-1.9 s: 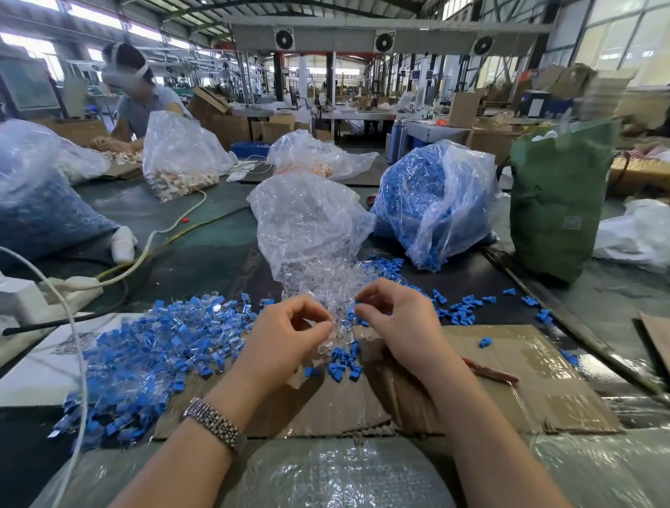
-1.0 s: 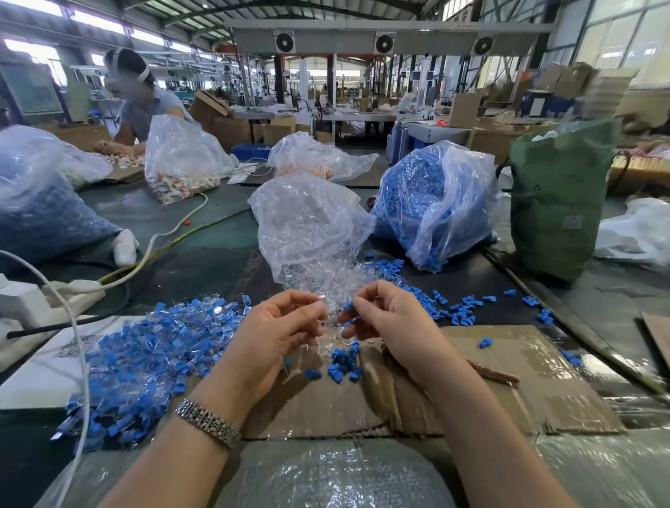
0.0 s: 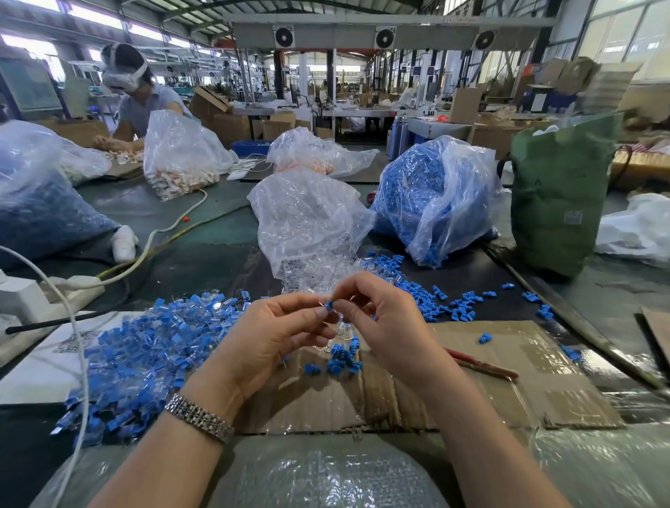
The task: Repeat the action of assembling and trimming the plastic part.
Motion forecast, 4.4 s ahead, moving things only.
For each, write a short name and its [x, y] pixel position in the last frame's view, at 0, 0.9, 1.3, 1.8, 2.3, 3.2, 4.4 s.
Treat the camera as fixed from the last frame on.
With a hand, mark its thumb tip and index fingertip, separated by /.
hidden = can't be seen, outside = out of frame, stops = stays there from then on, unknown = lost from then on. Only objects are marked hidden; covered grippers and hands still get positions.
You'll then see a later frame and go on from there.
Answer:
red-handled cutting pliers: [463, 358] [409, 340] [363, 328] [344, 330] [375, 312] [460, 365] [460, 365]
small blue and clear plastic part: [329, 306] [323, 307] [317, 295] [319, 305] [294, 295] hidden hidden
left hand: [323, 316]/[334, 306] [320, 317]/[328, 306] [310, 306]/[319, 291] [316, 314]/[325, 301] [296, 301]/[296, 295] [307, 320]/[312, 323] [326, 331]/[330, 314]
right hand: [335, 305]/[334, 304] [403, 362]/[429, 359] [347, 335]/[364, 353] [323, 324]/[344, 358] [357, 317]/[376, 331] [369, 330]/[347, 331] [333, 318]/[333, 316]

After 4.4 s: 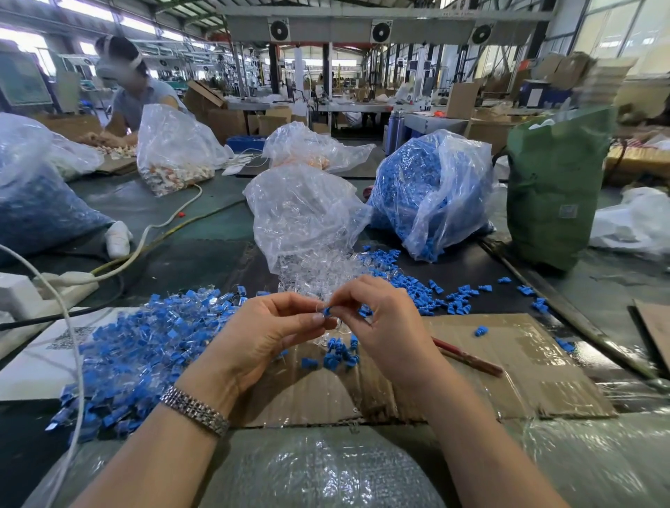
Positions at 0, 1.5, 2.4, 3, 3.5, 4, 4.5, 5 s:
red-handled cutting pliers: [448, 349] [347, 318] [340, 322] [400, 317] [450, 345] [450, 345] [450, 345] [407, 332]
small blue and clear plastic part: [326, 312] [306, 286] [312, 297] hidden hidden hidden hidden hidden
left hand: [323, 324]/[327, 308] [301, 300]/[305, 283] [309, 306]/[312, 291] [328, 331]/[341, 321] [316, 318]/[319, 307] [315, 304]/[328, 300] [327, 316]/[332, 305] [313, 309]/[323, 297]
right hand: [329, 311]/[330, 309] [341, 336]/[351, 351] [320, 325]/[341, 364] [377, 320]/[400, 307] [349, 324]/[353, 322] [337, 304]/[337, 300] [330, 310]/[331, 307] [399, 352]/[418, 329]

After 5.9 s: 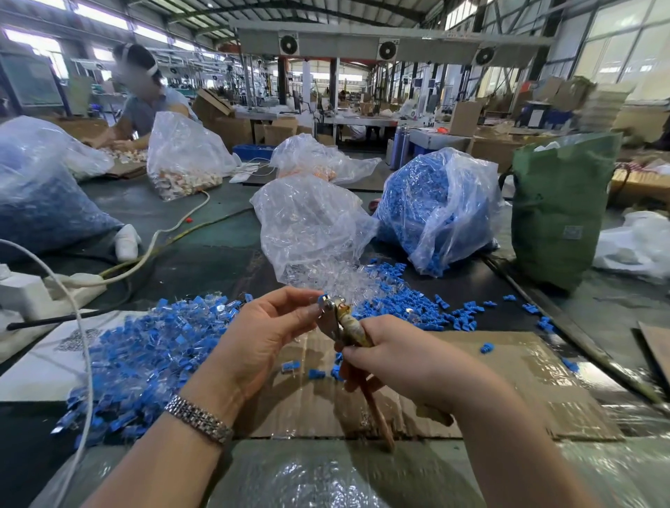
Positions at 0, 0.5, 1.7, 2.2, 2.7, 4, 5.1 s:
red-handled cutting pliers: [352, 331] [349, 330] [462, 366] [462, 366] [462, 366] [362, 334] [413, 344]
small blue and clear plastic part: hidden hidden hidden [346, 309] [339, 318] [325, 305] hidden
left hand: [320, 313]/[327, 299] [317, 310]/[322, 298] [322, 330]/[324, 329] [326, 321]/[332, 310] [331, 333]/[333, 321] [319, 318]/[323, 300] [335, 326]/[356, 314]
right hand: [344, 348]/[349, 366] [329, 329]/[348, 362] [349, 354]/[351, 352] [354, 309]/[353, 309] [346, 319]/[344, 320] [345, 352]/[352, 366] [394, 349]/[421, 329]

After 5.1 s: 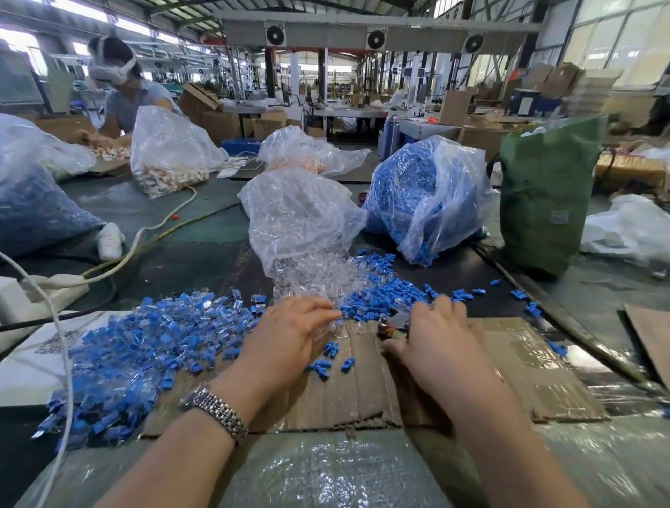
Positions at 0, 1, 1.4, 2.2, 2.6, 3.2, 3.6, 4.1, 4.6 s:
red-handled cutting pliers: [398, 333] [471, 365] [471, 365] [471, 365] [399, 331] [338, 324] [337, 325] [408, 331] [454, 356]
small blue and clear plastic part: hidden hidden [326, 299] [318, 307] [313, 296] [311, 295] [311, 300] hidden hidden
left hand: [323, 319]/[344, 306] [307, 309]/[310, 308] [312, 315]/[315, 302] [315, 319]/[324, 308] [305, 309]/[311, 296] [308, 309]/[314, 293] [308, 309]/[315, 294] [275, 307]/[296, 292] [337, 337]/[342, 328]
right hand: [382, 339]/[410, 318] [344, 301]/[339, 299] [334, 299]/[333, 296] [350, 305]/[362, 291] [398, 344]/[422, 359] [331, 339]/[337, 352] [310, 326]/[333, 362] [392, 336]/[417, 339] [341, 337]/[353, 334]

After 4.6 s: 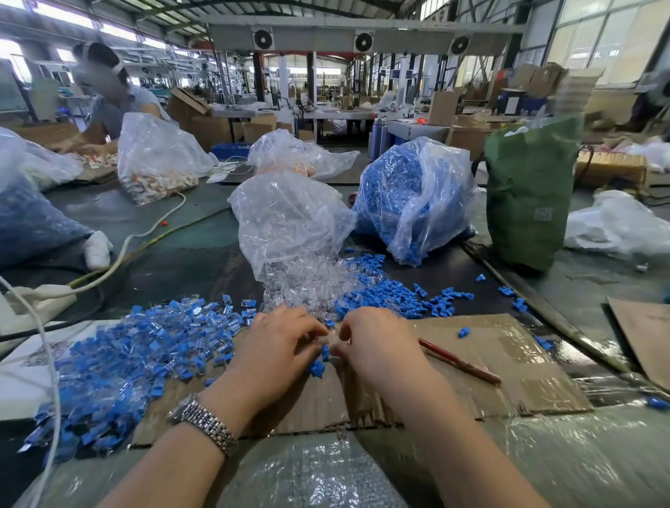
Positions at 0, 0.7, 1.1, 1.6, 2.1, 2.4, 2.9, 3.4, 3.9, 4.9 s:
red-handled cutting pliers: [440, 353] [440, 353] [440, 353] [392, 332] [365, 324] [332, 326] [324, 328] [389, 341] [445, 361] [445, 361]
small blue and clear plastic part: hidden [326, 307] [318, 314] [312, 310] [302, 295] [305, 297] [303, 305] hidden hidden hidden
left hand: [327, 339]/[332, 329] [309, 320]/[320, 308] [310, 324]/[321, 312] [304, 321]/[313, 308] [294, 306]/[302, 293] [299, 310]/[309, 293] [300, 311]/[309, 297] [247, 310]/[260, 298] [318, 327]/[332, 309] [304, 318]/[318, 311]
right hand: [331, 339]/[343, 335] [333, 307]/[331, 307] [326, 316]/[321, 314] [372, 341]/[404, 319] [358, 342]/[371, 356] [332, 346]/[333, 353] [303, 325]/[331, 358] [374, 347]/[404, 348] [317, 363]/[313, 360] [350, 319]/[343, 310]

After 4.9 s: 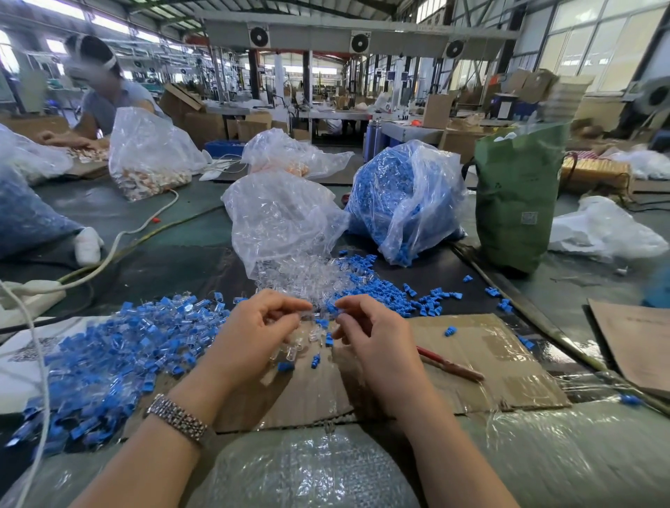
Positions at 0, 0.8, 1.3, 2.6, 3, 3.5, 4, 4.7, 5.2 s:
red-handled cutting pliers: [433, 358] [433, 358] [433, 358] [354, 318] [315, 318] [312, 316] [376, 319] [425, 347] [425, 347]
small blue and clear plastic part: hidden [320, 319] [319, 318] [295, 292] [293, 292] [297, 301] hidden hidden hidden
left hand: [295, 316]/[309, 309] [316, 331]/[316, 320] [316, 329]/[318, 321] [287, 305]/[294, 293] [287, 305]/[295, 293] [291, 309]/[301, 295] [270, 307]/[277, 300] [295, 313]/[297, 308] [288, 308]/[303, 303]
right hand: [340, 317]/[334, 308] [326, 319]/[325, 317] [327, 323]/[322, 319] [353, 329]/[371, 347] [309, 333]/[320, 346] [292, 316]/[314, 348] [368, 332]/[389, 319] [324, 307]/[319, 310] [311, 306]/[312, 294]

